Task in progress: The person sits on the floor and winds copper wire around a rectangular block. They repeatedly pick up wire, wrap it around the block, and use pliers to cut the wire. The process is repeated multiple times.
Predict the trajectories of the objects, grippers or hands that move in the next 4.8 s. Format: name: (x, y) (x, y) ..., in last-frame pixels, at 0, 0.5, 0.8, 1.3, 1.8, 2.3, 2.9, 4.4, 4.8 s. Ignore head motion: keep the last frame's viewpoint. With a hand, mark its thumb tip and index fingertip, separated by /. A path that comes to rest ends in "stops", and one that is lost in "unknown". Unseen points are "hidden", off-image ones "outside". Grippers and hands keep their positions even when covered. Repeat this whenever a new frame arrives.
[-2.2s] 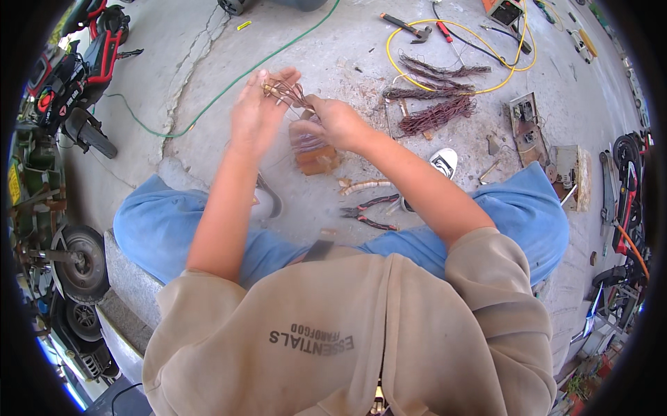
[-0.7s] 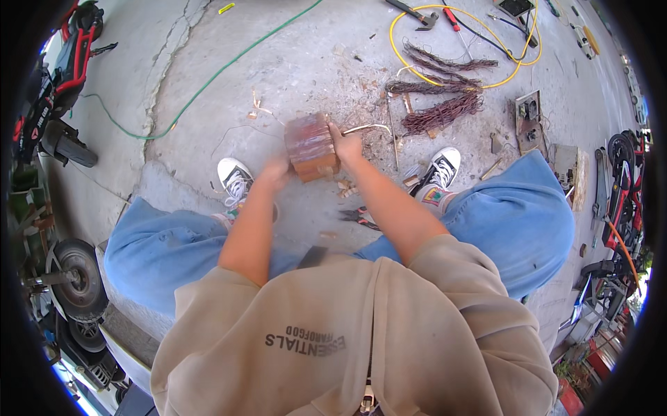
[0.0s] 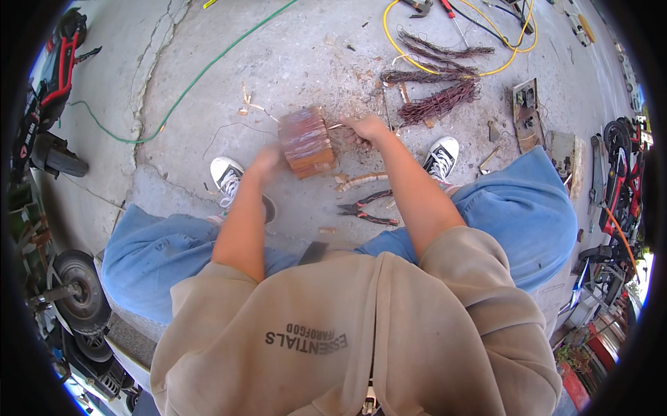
copper wire bundle with white sleeve: (340, 126) (343, 123) (336, 128) (330, 140) (226, 166) (107, 97) (360, 72) (335, 121) (336, 124)
left hand: (288, 142)/(296, 143) (283, 152)/(284, 147) (283, 147)/(285, 144) (289, 157)/(282, 166) (215, 170)/(202, 177) (97, 152)/(106, 150) (343, 106)/(349, 116) (292, 158)/(297, 149) (286, 161)/(294, 154)
right hand: (338, 120)/(347, 132) (358, 126)/(343, 101) (341, 133)/(335, 123) (340, 137)/(341, 133) (325, 118)/(323, 119) (241, 164)/(228, 124) (351, 38)/(351, 57) (321, 125)/(317, 129) (341, 111)/(342, 116)

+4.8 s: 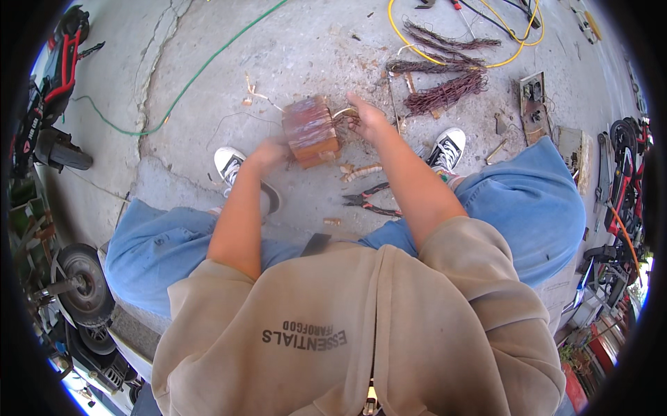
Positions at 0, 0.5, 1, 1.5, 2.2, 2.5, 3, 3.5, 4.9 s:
copper wire bundle with white sleeve: (342, 114) (271, 151) (256, 148) (334, 64) (383, 57) (355, 115) (352, 120) (350, 131) (287, 155)
left hand: (291, 151)/(299, 144) (270, 142)/(277, 152) (237, 151)/(232, 149) (292, 43)/(287, 32) (351, 137)/(339, 120) (325, 137)/(329, 135) (278, 135)/(286, 133) (299, 136)/(307, 134) (290, 143)/(292, 151)
right hand: (346, 100)/(348, 106) (325, 120)/(326, 124) (345, 116)/(353, 112) (308, 65)/(323, 92) (366, 48)/(363, 67) (357, 125)/(369, 116) (349, 128)/(363, 121) (350, 140)/(369, 143) (330, 131)/(328, 128)

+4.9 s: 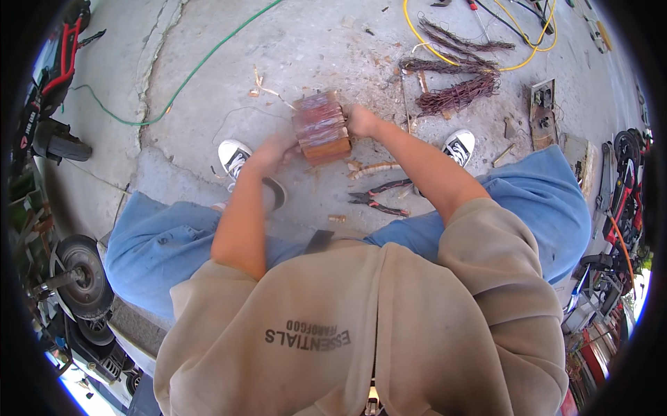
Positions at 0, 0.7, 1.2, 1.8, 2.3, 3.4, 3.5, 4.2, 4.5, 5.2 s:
copper wire bundle with white sleeve: (293, 150) (211, 161) (282, 71) (418, 106) (353, 119) (162, 178) (149, 203) (95, 184) (187, 92) (393, 140)
left hand: (296, 138)/(298, 147) (183, 165)/(181, 163) (223, 66)/(232, 38) (314, 93)/(313, 87) (298, 130)/(306, 125) (124, 197)/(116, 221) (105, 235)/(102, 259) (90, 223)/(108, 232) (178, 115)/(223, 123) (360, 157)/(353, 177)
right hand: (337, 127)/(334, 123) (277, 186)/(247, 146) (266, 138)/(253, 40) (428, 118)/(434, 103) (352, 126)/(359, 121) (290, 99)/(277, 67) (267, 150)/(232, 88) (232, 95)/(252, 121) unknown

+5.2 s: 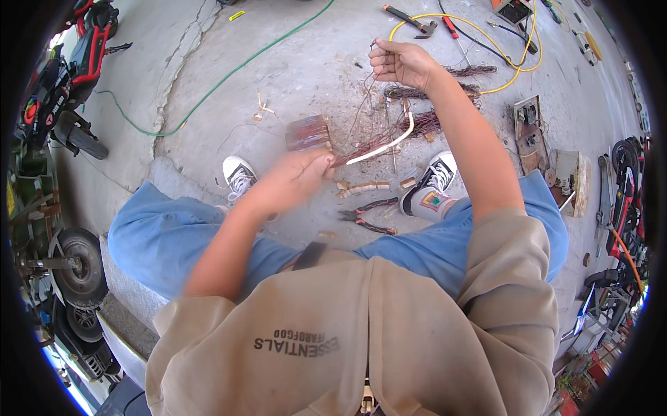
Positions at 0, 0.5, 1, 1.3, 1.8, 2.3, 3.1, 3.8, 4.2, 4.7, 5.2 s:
copper wire bundle with white sleeve: (367, 149) (309, 117) (320, 91) (326, 100) (336, 113) (323, 126) (323, 115) (370, 118) (349, 137) (347, 145) (246, 147)
left hand: (333, 156)/(330, 177) (274, 131)/(278, 156) (308, 111)/(315, 121) (348, 144)/(345, 136) (354, 152)/(337, 133) (303, 121)/(331, 142) (307, 121)/(329, 135) (293, 157)/(296, 151) (298, 155)/(304, 149) (289, 150)/(295, 148) (238, 138)/(235, 136)
right hand: (376, 40)/(370, 55) (349, 120)/(338, 92) (310, 51)/(311, 69) (303, 56)/(328, 87) (319, 68)/(336, 98) (317, 61)/(338, 92) (305, 80)/(310, 100) (358, 118)/(357, 117) (343, 126)/(343, 128) (348, 135)/(346, 138) (333, 94)/(336, 93)

